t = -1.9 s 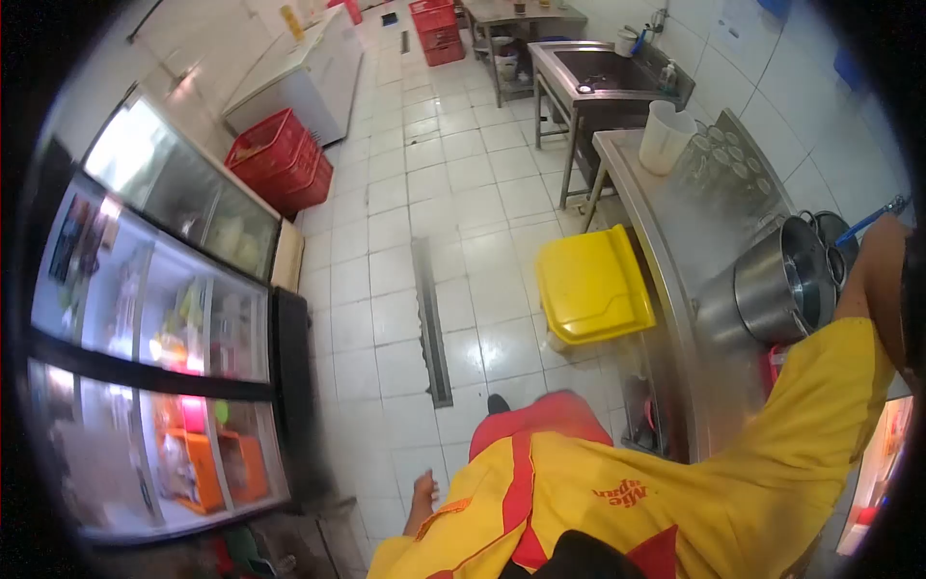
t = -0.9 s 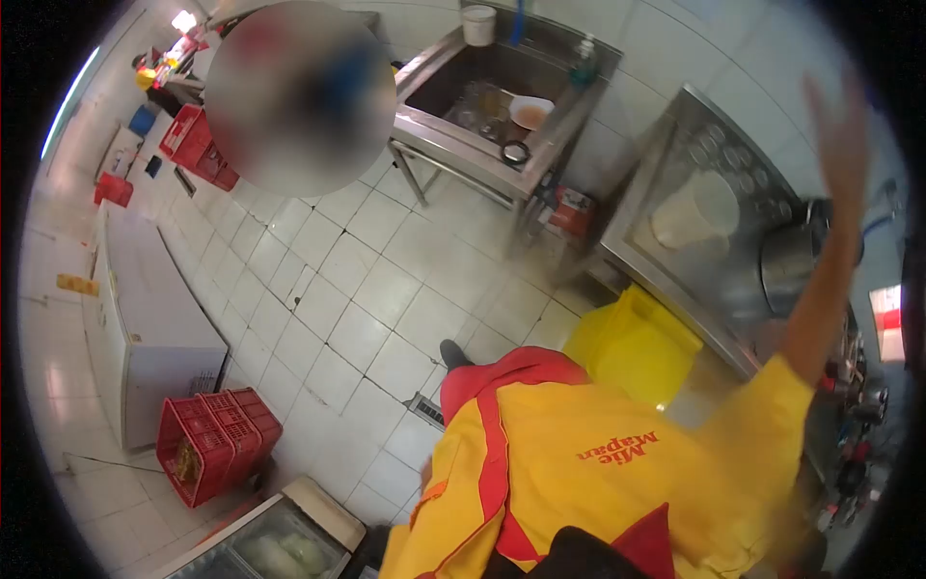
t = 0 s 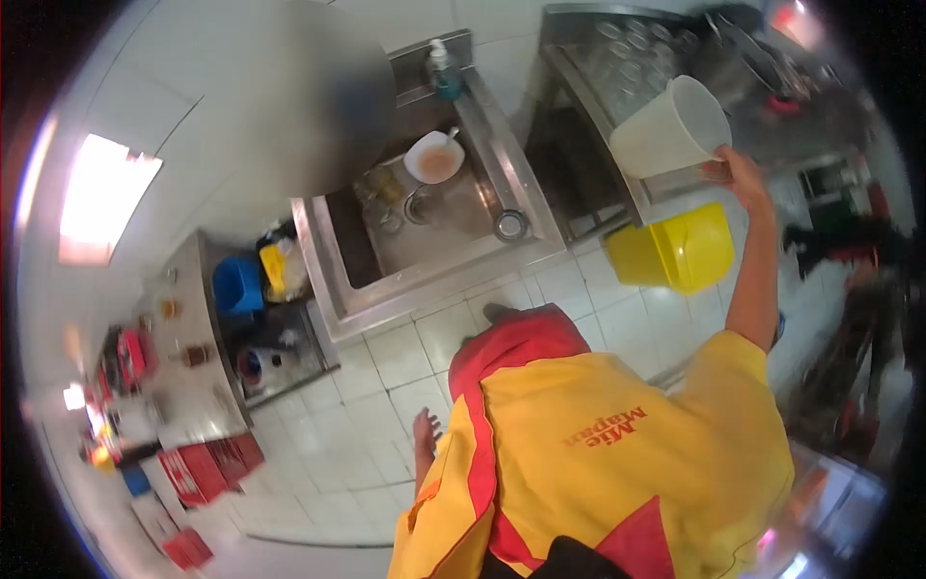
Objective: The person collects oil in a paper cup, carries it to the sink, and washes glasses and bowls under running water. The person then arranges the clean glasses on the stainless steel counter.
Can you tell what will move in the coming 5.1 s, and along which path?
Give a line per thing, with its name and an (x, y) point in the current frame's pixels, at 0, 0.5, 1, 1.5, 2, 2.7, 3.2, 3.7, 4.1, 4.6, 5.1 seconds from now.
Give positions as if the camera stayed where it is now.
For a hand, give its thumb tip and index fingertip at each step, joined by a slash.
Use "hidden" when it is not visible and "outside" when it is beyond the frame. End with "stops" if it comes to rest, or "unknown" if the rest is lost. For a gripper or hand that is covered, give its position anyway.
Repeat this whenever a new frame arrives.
translucent plastic pitcher: (668, 130) (640, 291) (589, 177) hidden hidden (565, 154) (565, 154) hidden hidden hidden hidden
white paper cup: (305, 138) (305, 138) (305, 138) (305, 138) (305, 138) (305, 138) (305, 138) (309, 143) (267, 318) (454, 489) (413, 541)
left hand: (424, 397)/(425, 398) (373, 359)/(373, 361) (416, 380)/(414, 382) (431, 396)/(431, 403) (390, 263)/(410, 276) (428, 239)/(423, 240) (396, 231)/(397, 234) (304, 151)/(296, 148) (276, 333)/(273, 341) (444, 491)/(448, 496) (407, 543)/(420, 547)
right hand: (720, 149)/(710, 153) (666, 299)/(658, 305) (586, 193)/(587, 201) (591, 179)/(598, 190) (597, 185)/(608, 201) (533, 178)/(541, 165) (466, 179)/(470, 166) (519, 181)/(523, 164) (523, 193)/(522, 182) (301, 397)/(294, 389) (372, 399)/(374, 387)

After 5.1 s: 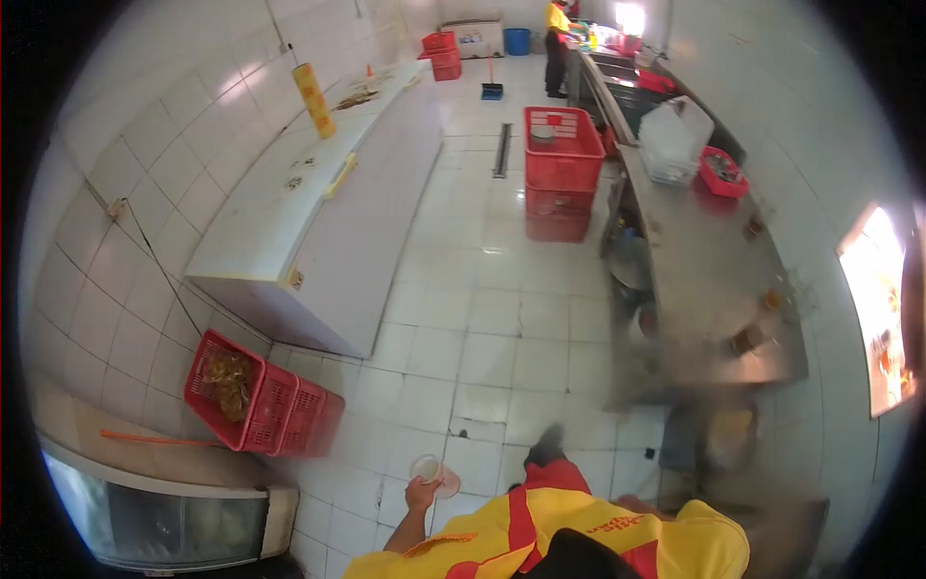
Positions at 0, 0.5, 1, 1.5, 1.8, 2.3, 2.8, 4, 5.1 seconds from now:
white paper cup: (434, 476) (409, 371) (389, 264) (407, 158) (409, 147) (438, 114) (469, 79) (510, 48) (578, 27)
left hand: (442, 483)/(425, 484) (422, 370)/(408, 384) (401, 261)/(390, 271) (408, 158)/(400, 164) (413, 148)/(403, 154) (440, 115)/(433, 117) (468, 80)/(462, 81) (508, 49)/(504, 49) (575, 28)/(575, 29)
right hand: (610, 508)/(615, 509) (561, 313)/(573, 318) (508, 220)/(517, 228) (508, 191)/(514, 197) (483, 95)/(485, 100) (513, 126)/(517, 132) (526, 104)/(529, 110) (534, 70)/(535, 74) (592, 20)/(596, 20)

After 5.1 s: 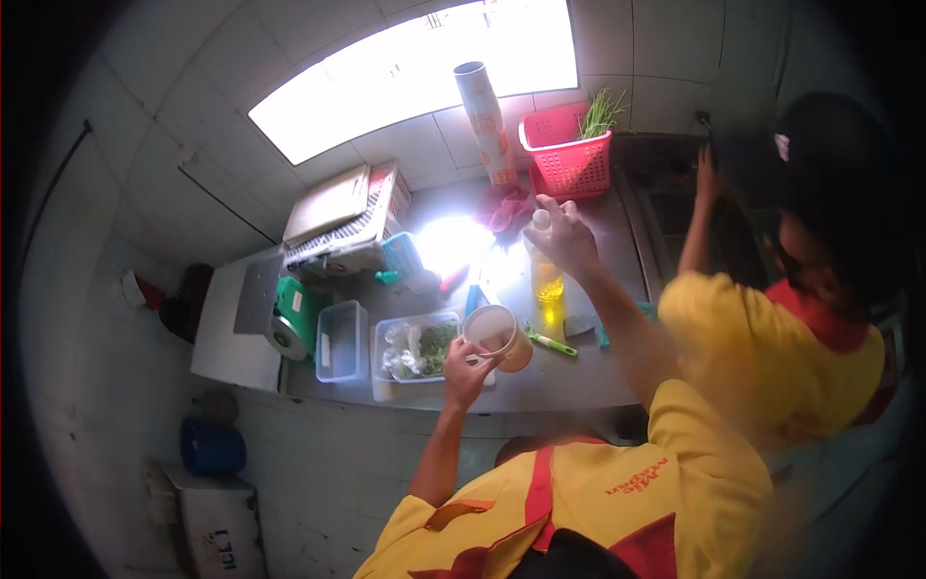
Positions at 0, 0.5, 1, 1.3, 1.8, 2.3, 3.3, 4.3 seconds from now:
white paper cup: (496, 337) (526, 236) (537, 214) stops
plastic bottle of yellow oil: (547, 278) (582, 254) (571, 269) (539, 294) (551, 310) (560, 303) (551, 256) (533, 248)
white bottle cap: (541, 220) (577, 194) (514, 176) (471, 190) (517, 166) (517, 171) (499, 163) (462, 178)
left hand: (501, 359)/(487, 354) (532, 251)/(521, 246) (548, 263)/(547, 216) (510, 294)/(546, 264) (538, 260)/(560, 280) (542, 250)/(565, 268) (552, 253)/(553, 232) (541, 262)/(530, 235)
right hand: (532, 229)/(547, 202) (573, 211)/(593, 208) (535, 190)/(560, 199) (504, 224)/(526, 219) (553, 193)/(552, 175) (553, 201)/(555, 183) (553, 208)/(555, 186) (546, 202)/(563, 205)

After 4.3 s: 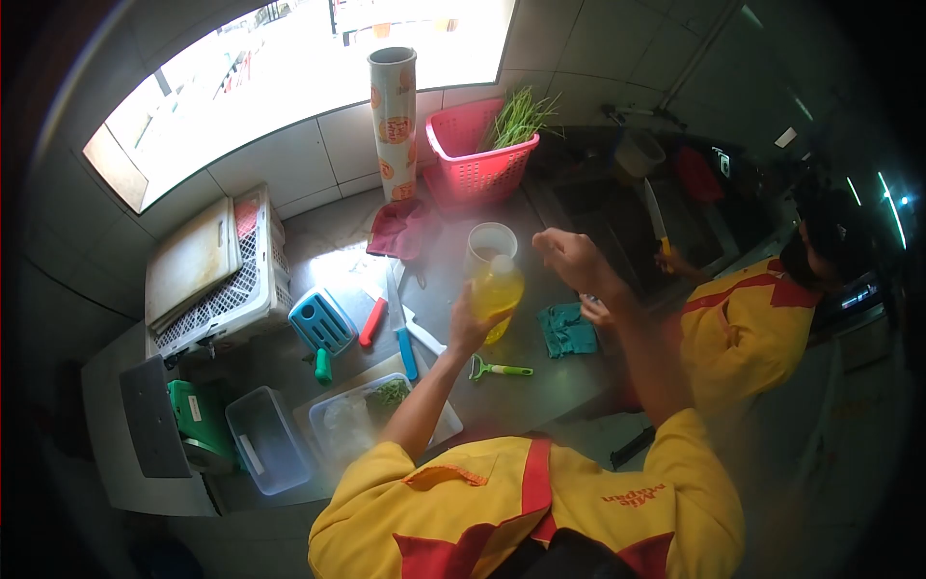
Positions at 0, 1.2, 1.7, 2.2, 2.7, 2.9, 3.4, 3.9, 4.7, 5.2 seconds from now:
white paper cup: (491, 246) (679, 546) (766, 574) (747, 531) (713, 542) (724, 526) (800, 429) (794, 420) (819, 331) (820, 296)
plastic bottle of yellow oil: (496, 294) (548, 344) (548, 344) (548, 344) hidden hidden hidden hidden hidden hidden
white bottle cap: (502, 265) (760, 473) hidden hidden hidden hidden hidden hidden hidden hidden
left hand: (513, 311)/(489, 278) (576, 476)/(566, 476) (599, 521)/(588, 517) (658, 497)/(650, 495) (721, 440)/(713, 441) (748, 427)/(741, 426) (749, 405)/(744, 401) (787, 347)/(781, 347) (788, 315)/(785, 316) (801, 272)/(797, 274)
right hand: (533, 250)/(542, 246) (692, 559)/(703, 553) outside (745, 535)/(745, 536) (716, 534)/(714, 536) (728, 512)/(726, 514) (795, 433)/(795, 436) (794, 414)/(793, 418) (817, 335)/(817, 337) (810, 323)/(809, 326)

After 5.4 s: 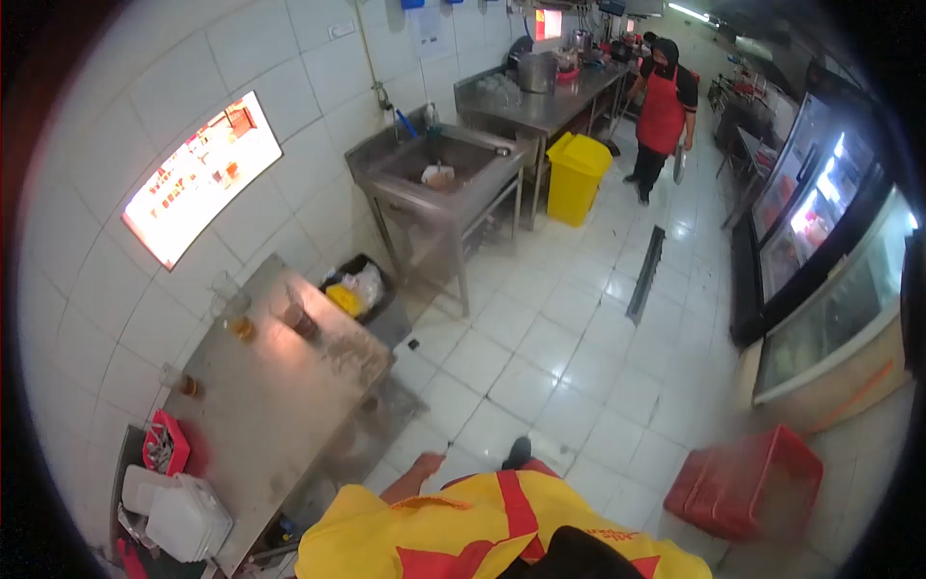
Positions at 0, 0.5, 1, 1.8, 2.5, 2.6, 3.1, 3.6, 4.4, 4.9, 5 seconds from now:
white paper cup: (591, 414) (585, 255) (499, 141) (427, 151) (424, 151) (424, 151) (425, 146) (426, 147) (419, 160) (382, 152) (377, 155)
black and blue tap handle: hidden hidden (402, 90) (405, 85) (393, 101) (393, 101) (394, 100) (392, 102) (386, 109) stops
left hand: (446, 454)/(441, 464) (462, 369)/(458, 377) (437, 142)/(440, 147) (406, 91)/(398, 97) (392, 104)/(396, 114) (392, 104)/(395, 115) (393, 102)/(397, 111) (393, 103)/(396, 112) (391, 109)/(382, 113) (421, 162)/(426, 167) (434, 165)/(438, 172)
right hand: (581, 518)/(588, 514) (583, 262)/(589, 263) (508, 136)/(510, 134) (435, 140)/(437, 138) (432, 140)/(433, 138) (432, 140)/(433, 137) (431, 135)/(433, 133) (432, 136)/(434, 134) (425, 145)/(426, 144) (392, 140)/(392, 138) (386, 144)/(387, 142)

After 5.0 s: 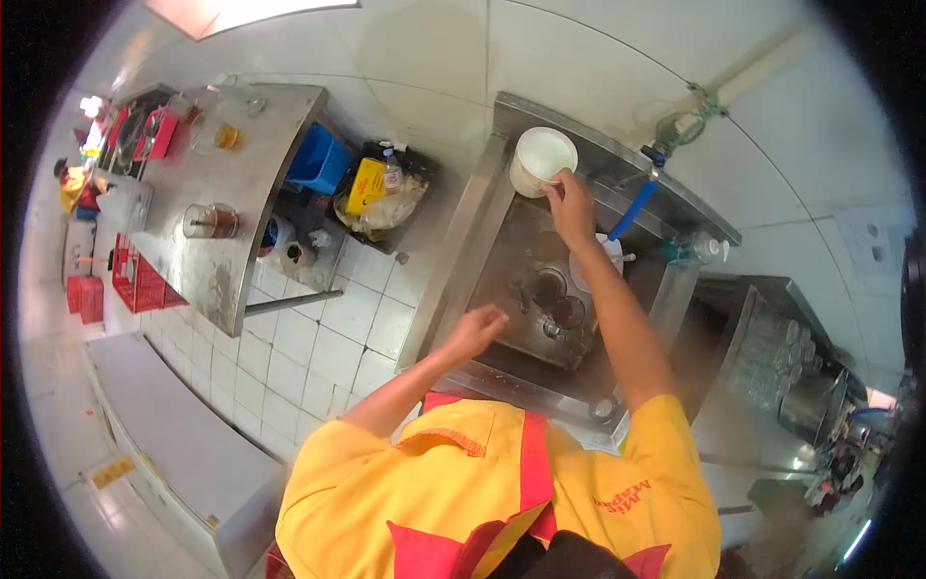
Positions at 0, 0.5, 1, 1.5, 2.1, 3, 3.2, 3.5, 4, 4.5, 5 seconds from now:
bunch of clear glass mugs: (547, 297) (547, 297) (547, 297) (552, 307) (551, 316) (532, 329) (527, 328) (532, 322) (525, 310) (522, 319) (525, 298)
pair of clear glass mugs: (535, 237) (535, 237) (535, 237) (535, 237) (535, 237) (542, 240) (543, 240) (545, 241) (606, 273) (609, 313) (584, 324)
left hand: (504, 316)/(500, 320) (514, 319)/(503, 312) (535, 308)/(536, 308) (545, 347)/(540, 326) (553, 340)/(551, 328) (528, 331)/(524, 312) (526, 336)/(521, 316) (528, 337)/(524, 315) (517, 337)/(513, 325) (529, 306)/(522, 304) (537, 297)/(533, 312)
right hand: (545, 186)/(557, 182) (572, 198)/(587, 171) (566, 325)/(567, 312) (574, 329)/(568, 318) (570, 331)/(569, 318) (519, 251)/(521, 255) (522, 252)/(526, 256) (544, 241)/(545, 243) (596, 278)/(594, 282) (606, 312)/(606, 317) (586, 324)/(589, 330)

